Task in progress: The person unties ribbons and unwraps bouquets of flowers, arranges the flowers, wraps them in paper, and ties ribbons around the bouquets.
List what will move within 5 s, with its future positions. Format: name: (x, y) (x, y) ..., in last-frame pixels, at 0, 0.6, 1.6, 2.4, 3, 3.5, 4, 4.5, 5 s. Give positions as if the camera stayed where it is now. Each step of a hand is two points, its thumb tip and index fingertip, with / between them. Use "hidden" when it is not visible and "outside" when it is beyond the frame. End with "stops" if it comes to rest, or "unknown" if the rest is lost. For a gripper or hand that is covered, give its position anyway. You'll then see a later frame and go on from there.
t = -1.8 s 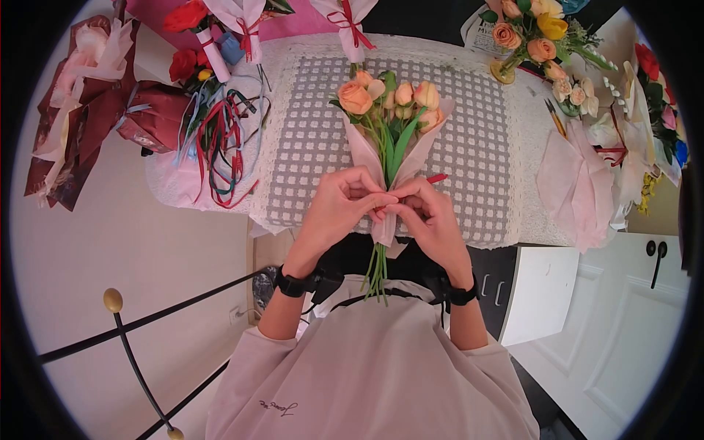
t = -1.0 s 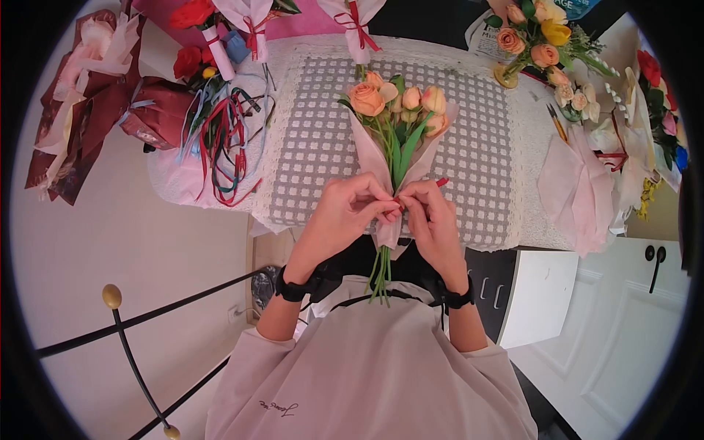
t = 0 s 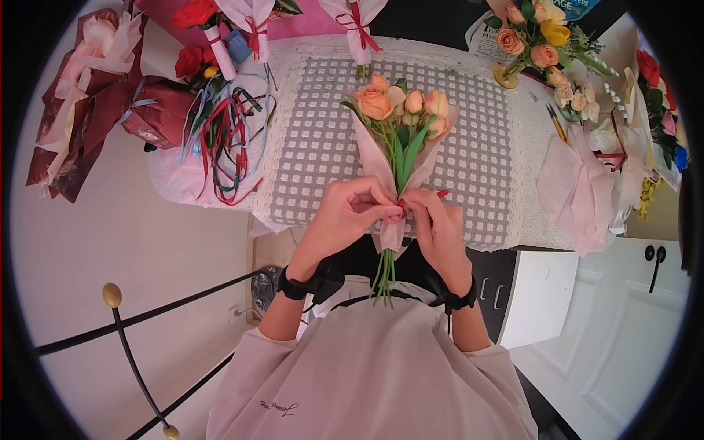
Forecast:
red ribbon: (401, 206) (402, 210) (409, 210) (401, 208) (412, 216) (415, 211) (403, 210) stops
left hand: (393, 211)/(388, 210) (395, 217)/(387, 214) (399, 216)/(390, 215) (395, 211)/(385, 210) (400, 211)/(391, 211) (400, 209)/(391, 211) (381, 197)/(374, 203) (381, 202)/(374, 201) (383, 214)/(385, 203)
right hand: (413, 203)/(409, 194) (410, 205)/(411, 199) (417, 204)/(416, 201) (404, 217)/(404, 208) (398, 229)/(407, 218) (403, 220)/(407, 217) (423, 220)/(432, 225) (422, 223)/(425, 216) (420, 224)/(427, 220)

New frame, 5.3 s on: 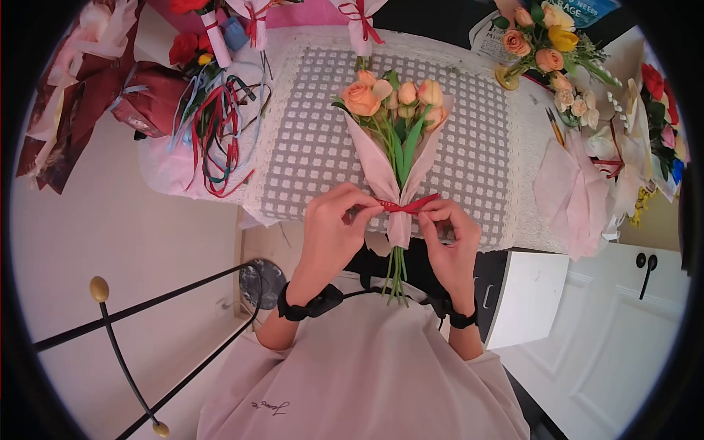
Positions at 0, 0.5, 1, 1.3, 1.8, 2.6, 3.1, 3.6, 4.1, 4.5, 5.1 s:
peach flower bouquet in pink paper: (396, 147) (397, 147) (397, 148) (398, 149) (400, 147) (403, 166) (418, 219) (372, 251) (368, 277) (393, 250) outside
red ribbon: (401, 208) (400, 208) (401, 210) (402, 210) (405, 211) (403, 235) (392, 278) (381, 299) (397, 309) (397, 297) (480, 24)
left hand: (373, 210)/(375, 204) (373, 214)/(366, 213) (369, 219)/(364, 217) (370, 218)/(366, 217) (409, 237)/(417, 244) (411, 249)/(423, 252) (401, 292)/(413, 276) (381, 306)/(398, 280) (386, 309)/(399, 280) (395, 300)/(412, 277) (522, 67)/(524, 55)
right hand: (422, 216)/(427, 217) (426, 214)/(432, 216) (428, 218)/(434, 221) (436, 222)/(445, 221) outside outside outside (433, 433)/(440, 433) (404, 327)/(416, 301) (439, 298)/(485, 265) (455, 138)/(482, 94)

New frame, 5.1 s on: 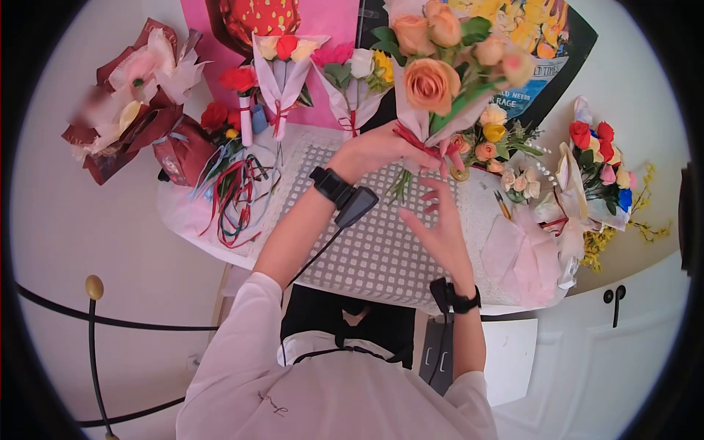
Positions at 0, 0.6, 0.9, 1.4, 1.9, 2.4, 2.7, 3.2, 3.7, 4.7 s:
peach flower bouquet in pink paper: (437, 88) (428, 99) (443, 102) (442, 101) (441, 101) (442, 100) (437, 100) (434, 89) (438, 92) (482, 109)
red ribbon: (416, 141) (419, 134) (434, 142) (428, 140) (429, 138) (428, 139) (427, 137) (428, 131) (432, 129) hidden
left hand: (439, 164)/(443, 155) (436, 151)/(445, 140) (441, 125)/(448, 127) (435, 94)/(433, 88) (435, 92)/(425, 76) (431, 92)/(416, 66) (431, 90)/(409, 66) (424, 86)/(407, 73) (445, 113)/(447, 121) (451, 155)/(445, 133)
right hand: (405, 214)/(423, 184) (399, 170)/(404, 167) (404, 167)/(408, 166) (405, 167)/(411, 161) (405, 167)/(410, 158) (406, 167)/(410, 159) (405, 168)/(410, 160) (405, 155)/(413, 153) (408, 154)/(414, 148) (551, 114)/(543, 111)

